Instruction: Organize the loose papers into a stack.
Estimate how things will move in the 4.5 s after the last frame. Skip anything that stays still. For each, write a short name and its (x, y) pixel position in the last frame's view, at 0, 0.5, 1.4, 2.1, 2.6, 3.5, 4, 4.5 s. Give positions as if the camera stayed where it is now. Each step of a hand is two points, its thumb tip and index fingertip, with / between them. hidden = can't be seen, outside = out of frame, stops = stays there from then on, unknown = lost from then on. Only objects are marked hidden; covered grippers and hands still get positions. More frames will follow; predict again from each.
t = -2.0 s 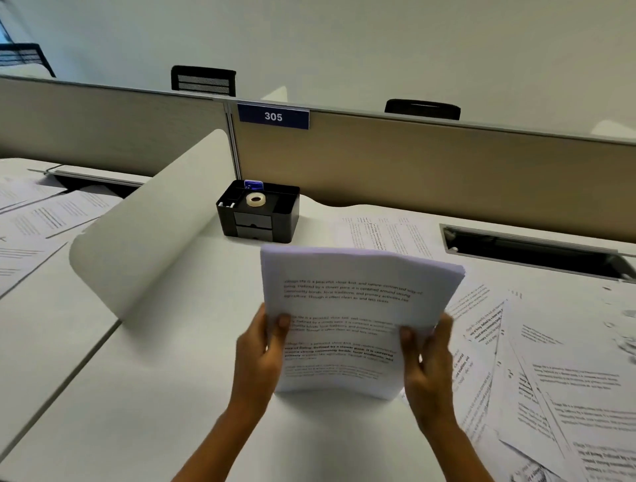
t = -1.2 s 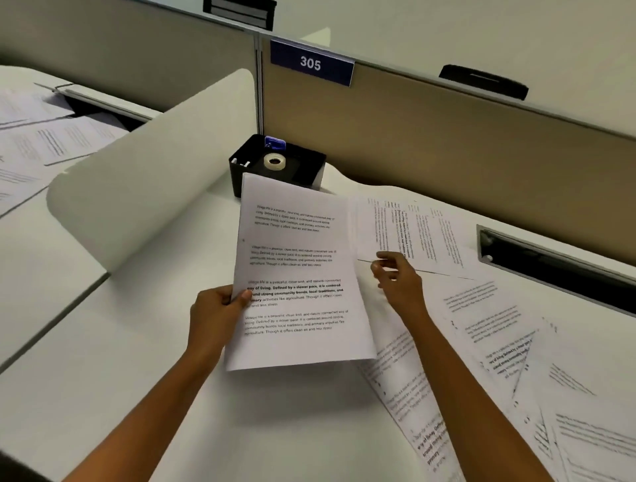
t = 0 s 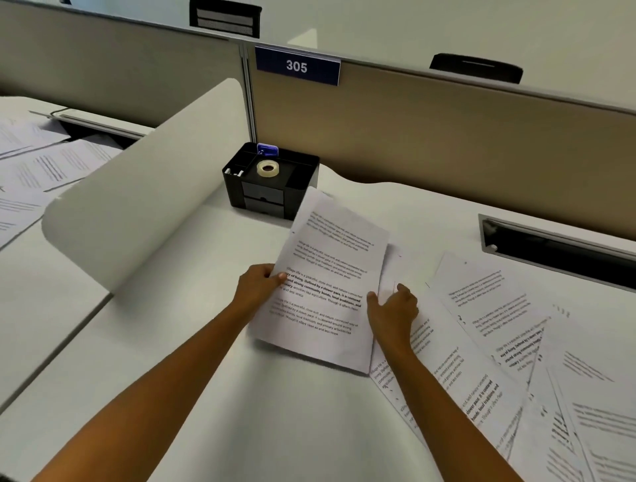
stack of printed papers: (323, 283) (328, 288) (325, 324) (322, 333) (331, 351) (353, 326) (352, 350) (371, 352)
printed paper sheet: (392, 270) (314, 336) (309, 451) hidden hidden hidden hidden hidden
left hand: (284, 272)/(286, 275) (309, 266)/(292, 255) (292, 308)/(285, 300) (270, 328)/(255, 331) (260, 317)/(243, 298) (283, 354)/(282, 348) (279, 345)/(281, 340) (310, 360)/(312, 352)
right hand: (371, 293)/(401, 286) (372, 282)/(382, 286) (367, 315)/(371, 311) (381, 321)/(392, 308) (403, 334)/(414, 313) (396, 376)/(402, 366) (400, 401)/(407, 391) (423, 405)/(433, 387)

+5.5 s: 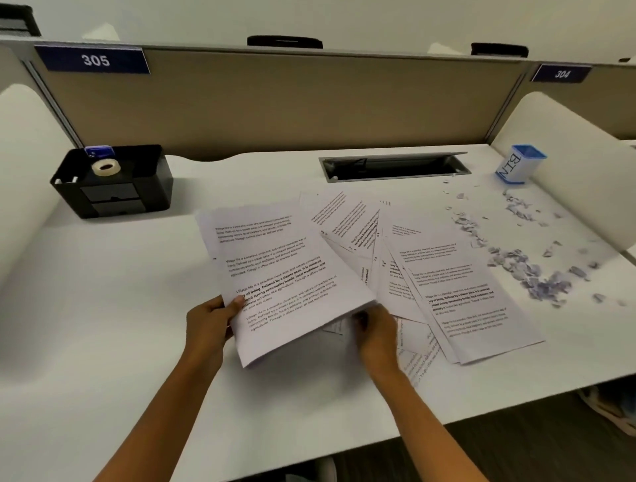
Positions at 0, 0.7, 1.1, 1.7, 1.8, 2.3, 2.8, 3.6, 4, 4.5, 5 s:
stack of printed papers: (283, 278) (270, 257) (244, 254) (221, 255) (227, 260) (286, 279) (363, 285) (345, 300) (335, 307) (345, 354) (341, 316)
small bunch of printed sheets: (459, 293) (459, 293) (459, 293) (459, 293) (459, 293) (459, 293) (458, 294) (447, 288) (450, 263) (365, 252) (336, 301)
printed paper sheet: (358, 293) (361, 304) (354, 301) (345, 305) (347, 305) (333, 332) (262, 303) stops
printed paper sheet: (415, 358) (415, 358) (415, 358) (415, 358) (415, 358) (368, 379) (420, 371) stops
left hand: (243, 299)/(240, 290) (245, 283)/(242, 274) (221, 286)/(216, 278) (194, 286)/(191, 276) (202, 287)/(199, 277) (254, 303)/(252, 295) (331, 302)/(326, 293) (312, 319)/(305, 311) (300, 315)/(292, 311) (278, 298)/(288, 305) (303, 311)/(288, 303)
right hand: (356, 317)/(348, 317) (309, 333)/(304, 306) (298, 301)/(309, 275) (325, 303)/(327, 279) (325, 305)/(333, 284) (379, 300)/(374, 278) (489, 301)/(523, 297) (486, 298)/(507, 286) (494, 250)/(500, 249) (414, 256)/(419, 245) (381, 300)/(377, 274)

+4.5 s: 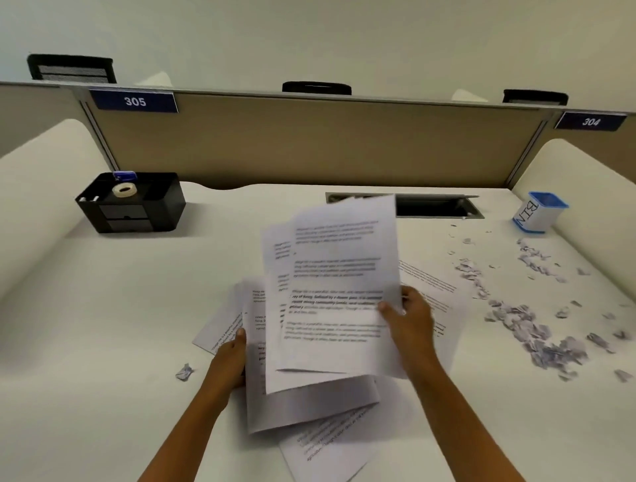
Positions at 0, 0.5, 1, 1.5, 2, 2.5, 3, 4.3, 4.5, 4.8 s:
stack of printed papers: (303, 398) (307, 355) (317, 263) (320, 287) (322, 295) (304, 297) (231, 322) (206, 326) (206, 330) (218, 341)
small bunch of printed sheets: (336, 290) (306, 338) hidden hidden hidden hidden hidden hidden hidden hidden
printed paper sheet: (223, 328) (223, 328) (223, 328) (223, 328) (223, 328) (223, 328) (322, 340) (315, 336) (311, 365) (314, 376)
left hand: (242, 327)/(255, 336) (267, 345)/(256, 334) (265, 292)/(266, 281) (255, 257)/(262, 250) (265, 307)/(269, 301) (245, 307)/(245, 295) (178, 332)/(177, 325) (162, 345)/(157, 336) (165, 351)/(161, 343) (175, 356)/(170, 349)
right hand: (383, 301)/(392, 289) (352, 343)/(354, 314) (370, 273)/(373, 266) (375, 271)/(376, 258) (374, 316)/(370, 307) (359, 294)/(358, 286) (337, 321)/(345, 305) (347, 297)/(346, 283) (352, 336)/(354, 322) (338, 364)/(370, 346)

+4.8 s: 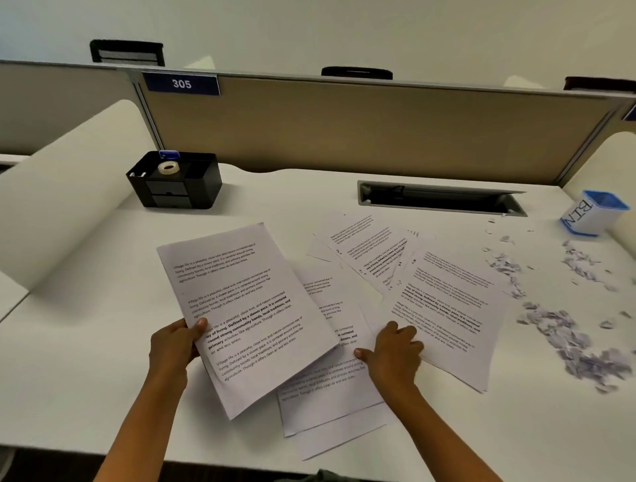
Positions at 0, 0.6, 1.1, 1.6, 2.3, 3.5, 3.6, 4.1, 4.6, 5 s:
stack of printed papers: (245, 313) (243, 318) (254, 322) (307, 310) (328, 262) (330, 262) (327, 263) (329, 287) (321, 292) (312, 304)
printed paper sheet: (333, 358) (336, 301) (333, 232) (313, 280) hidden hidden hidden hidden hidden hidden
printed paper sheet: (346, 427) (342, 388) (314, 353) (316, 383) hidden hidden hidden hidden hidden hidden
printed paper sheet: (445, 310) (445, 310) (445, 310) (445, 310) (445, 310) (445, 310) (445, 310) (448, 297) (442, 302) (431, 290)
left hand: (206, 322)/(202, 316) (202, 327)/(199, 321) (225, 318)/(225, 312) (253, 301)/(258, 296) (273, 240)/(279, 231) (282, 293)/(283, 284) (284, 292)/(285, 285) (288, 306)/(288, 301) (284, 314)/(284, 308) (275, 318)/(274, 313)
right hand: (357, 348)/(391, 334) (368, 310)/(379, 308) (396, 253)/(401, 241) (358, 282)/(367, 277) (383, 257)/(382, 247) (370, 303)/(375, 289) (371, 299)/(377, 286) (442, 321)/(465, 317) (440, 336)/(480, 343) (486, 304)/(491, 300)

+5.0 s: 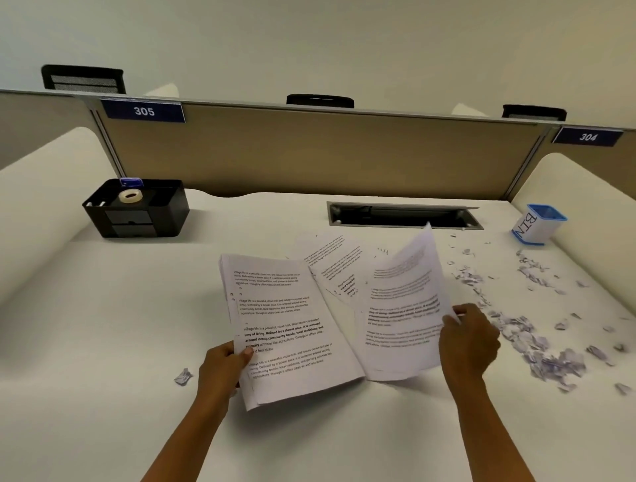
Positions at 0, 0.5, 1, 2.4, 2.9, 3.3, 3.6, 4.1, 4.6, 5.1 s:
stack of printed papers: (288, 330) (294, 350) (304, 349) (298, 343) (292, 376) (296, 360) (300, 315) (321, 257) (326, 284) (327, 284)
printed paper sheet: (402, 310) (369, 264) (299, 333) hidden hidden hidden hidden hidden hidden hidden
printed paper sheet: (338, 263) (338, 263) (338, 263) (336, 244) (288, 316) (284, 319) (282, 286) (314, 222) hidden hidden
left hand: (250, 348)/(249, 343) (258, 362)/(258, 358) (247, 348)/(252, 362) (254, 360)/(254, 364) (251, 351)/(254, 362) (261, 355)/(242, 341) (260, 330)/(248, 315) (266, 282)/(263, 266) (276, 257)/(269, 240) (290, 237)/(279, 205)
right hand: (454, 317)/(458, 313) (419, 279)/(428, 272) (366, 348)/(362, 327) (356, 302)/(359, 278) (297, 404)/(284, 369) (308, 405)/(281, 371) (356, 297)/(375, 276) (365, 274)/(382, 255) (374, 267)/(388, 251) (370, 253)/(401, 218)

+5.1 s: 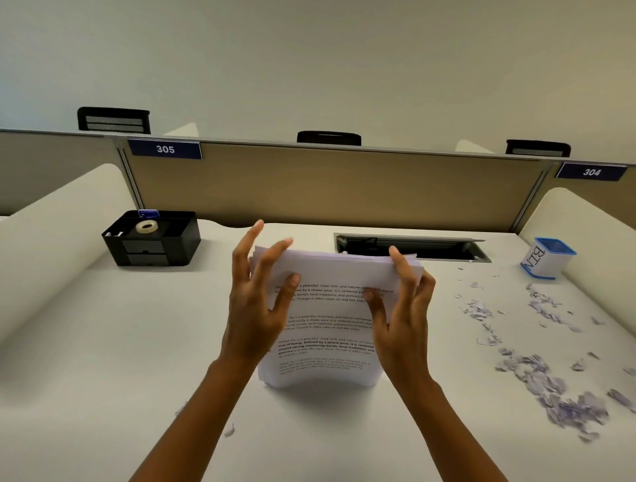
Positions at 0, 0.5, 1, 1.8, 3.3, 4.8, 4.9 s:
stack of printed papers: (328, 318) (329, 320) (313, 319) (276, 355) (269, 389) (327, 331) (332, 314)
printed paper sheet: (352, 303) (352, 303) (352, 303) (370, 325) (332, 383) (328, 331) (334, 316)
left hand: (293, 272)/(283, 241) (264, 296)/(272, 284) (263, 327)/(262, 326) (238, 364)/(230, 368) (245, 347)/(257, 374) (282, 315)/(279, 300) (278, 313)/(273, 298)
right hand: (371, 288)/(400, 254) (386, 310)/(390, 291) (364, 309)/(364, 298) (385, 366)/(384, 353) (325, 298)/(311, 306) (367, 325)/(369, 313) (372, 314)/(381, 298)

